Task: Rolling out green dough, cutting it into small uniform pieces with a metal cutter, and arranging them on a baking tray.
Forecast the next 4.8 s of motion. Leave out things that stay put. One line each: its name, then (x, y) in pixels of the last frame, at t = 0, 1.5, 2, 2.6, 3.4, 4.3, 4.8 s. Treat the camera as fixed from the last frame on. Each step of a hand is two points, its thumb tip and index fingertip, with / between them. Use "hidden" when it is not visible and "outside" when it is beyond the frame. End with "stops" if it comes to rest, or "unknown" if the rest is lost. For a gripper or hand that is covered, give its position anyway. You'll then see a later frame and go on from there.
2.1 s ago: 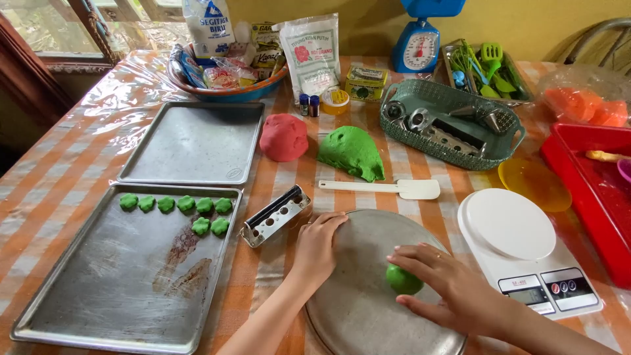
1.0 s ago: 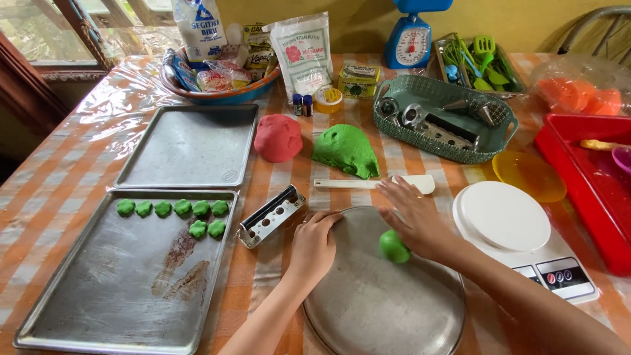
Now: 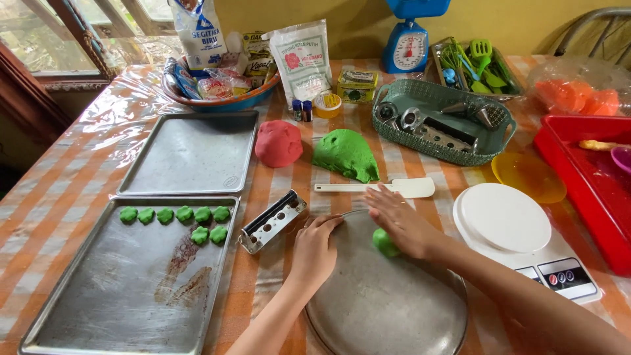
small green dough ball: (387, 242) (414, 277) (357, 252) (409, 264) (394, 279) (404, 284) (355, 264)
right hand: (371, 213)/(360, 199) (421, 301)/(415, 262) (334, 258)/(335, 225) (417, 258)/(406, 237) (415, 307)/(391, 286) (412, 308)/(402, 294) (336, 275)/(327, 236)

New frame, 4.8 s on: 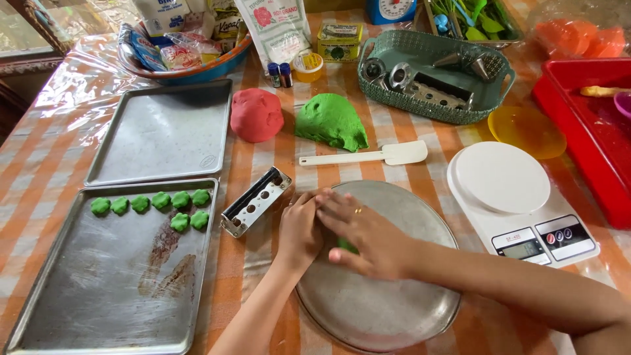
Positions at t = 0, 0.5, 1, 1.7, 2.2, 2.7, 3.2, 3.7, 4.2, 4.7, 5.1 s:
small green dough ball: (348, 244) (399, 247) (379, 239) (371, 234) (372, 235) (383, 239) (382, 240) (380, 240) (383, 274) (339, 258) (406, 250)
left hand: (318, 211)/(332, 198) (314, 212)/(329, 194) (317, 214)/(331, 197) (314, 210)/(330, 198) (314, 210)/(330, 197) (313, 208)/(330, 197) (313, 213)/(330, 195) (313, 214)/(332, 196) (312, 215)/(331, 198) (332, 211)/(335, 200) (313, 217)/(333, 199)
right hand: (329, 257)/(317, 216) (422, 276)/(414, 255) (371, 262)/(363, 219) (371, 257)/(371, 236) (370, 260)/(364, 205) (410, 231)/(401, 185) (356, 293)/(337, 262) (365, 224)/(361, 188) (389, 285)/(370, 262) (307, 271)/(302, 207) (396, 258)/(389, 232)

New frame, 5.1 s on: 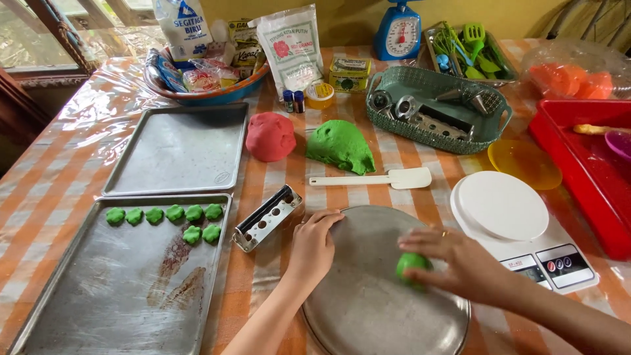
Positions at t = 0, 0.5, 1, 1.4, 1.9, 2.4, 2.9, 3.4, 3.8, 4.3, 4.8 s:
small green dough ball: (413, 268) (410, 256) (408, 244) (405, 247) (401, 249) (403, 250) (405, 251) (389, 283) (397, 241) (374, 282) (384, 242)
right hand: (404, 275)/(396, 251) (331, 323)/(321, 260) (406, 220)/(387, 209) (344, 320)/(315, 260) (405, 235)/(376, 220) outside/(346, 308) (401, 230)/(379, 222) (369, 340)/(343, 316) (395, 220)/(372, 209) outside/(335, 307) (373, 217)/(347, 219)

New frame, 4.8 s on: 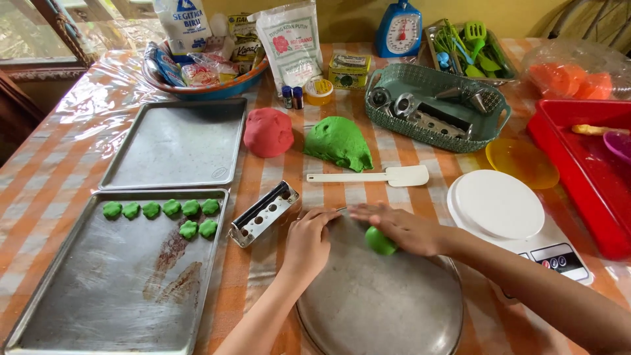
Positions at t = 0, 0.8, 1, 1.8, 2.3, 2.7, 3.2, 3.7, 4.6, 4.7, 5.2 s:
small green dough ball: (382, 240) (394, 256) (356, 259) (376, 250) (388, 290) (372, 259) (387, 286) (367, 266) (389, 288) stops
round metal pan: (379, 289) (379, 289) (379, 289) (379, 289) (379, 289) (379, 289) (379, 289) (379, 289) (375, 291) (372, 281) (368, 260)
left hand: (323, 226)/(339, 218) (323, 229)/(341, 219) (324, 228)/(335, 220) (322, 232)/(341, 219) (323, 229)/(338, 218) (321, 235)/(336, 216) (321, 229)/(337, 218) (321, 231)/(336, 221) (320, 224)/(334, 215) (310, 222)/(326, 210) (306, 224)/(316, 202)
right hand: (371, 214)/(345, 216) (396, 243)/(377, 233) (333, 269)/(321, 220) (354, 258)/(347, 231) (390, 350)/(373, 310) (355, 244)/(336, 233) outside/(370, 315) (345, 251)/(327, 231) outside/(411, 273) outside/(416, 259) (391, 298)/(382, 220)

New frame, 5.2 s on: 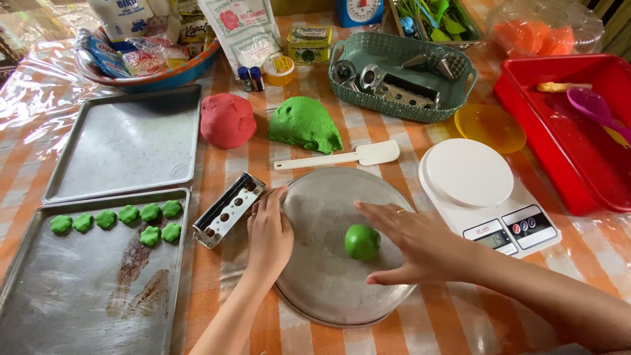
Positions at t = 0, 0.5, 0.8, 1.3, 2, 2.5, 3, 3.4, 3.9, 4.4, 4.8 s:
small green dough ball: (362, 242) (359, 218) (341, 227) stops
steel rolling pin: hidden hidden hidden hidden hidden hidden (578, 115) (559, 57) (345, 241) (348, 217) (341, 220)
left hand: (279, 216)/(286, 191) (282, 221)/(291, 192) (282, 220)/(290, 195) (280, 219)/(292, 195) (278, 221)/(291, 195) (271, 217)/(285, 195) (276, 215)/(290, 193) (284, 208)/(294, 197) (362, 251)/(332, 228) (305, 217)/(283, 230) (300, 217)/(284, 225)
right hand: (370, 283)/(356, 204) (352, 235)/(348, 187) (334, 266)/(325, 202) (351, 258)/(335, 209) (380, 247)/(363, 195) (582, 156)/(566, 162) (577, 142)/(585, 149) (534, 90)/(582, 101) (366, 224)/(379, 227) (381, 201)/(404, 208) (379, 216)/(394, 216)

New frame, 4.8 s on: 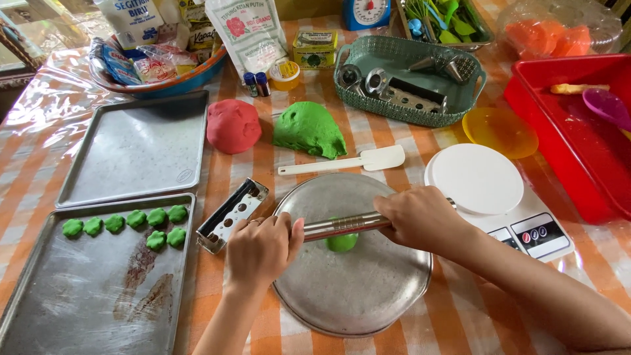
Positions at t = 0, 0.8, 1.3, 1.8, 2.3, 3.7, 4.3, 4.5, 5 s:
steel rolling pin: (341, 226) (341, 231) (341, 234) (343, 234) (341, 240) (341, 241) (342, 229) (341, 225) (336, 209)
left hand: (298, 223)/(284, 231) (298, 226)/(295, 232) (302, 230)/(295, 243) (309, 233)/(286, 245) (311, 256)/(309, 235) (316, 251)/(308, 236) (299, 215)/(299, 209) (295, 210)/(296, 205) (282, 191)/(282, 196)
right hand: (380, 221)/(395, 221) (379, 231)/(393, 229) (384, 226)/(394, 229) (374, 249)/(384, 222) (386, 238)/(376, 215) (369, 243)/(361, 220) (356, 210)/(359, 192) (354, 202)/(358, 192) (355, 168)/(366, 183)

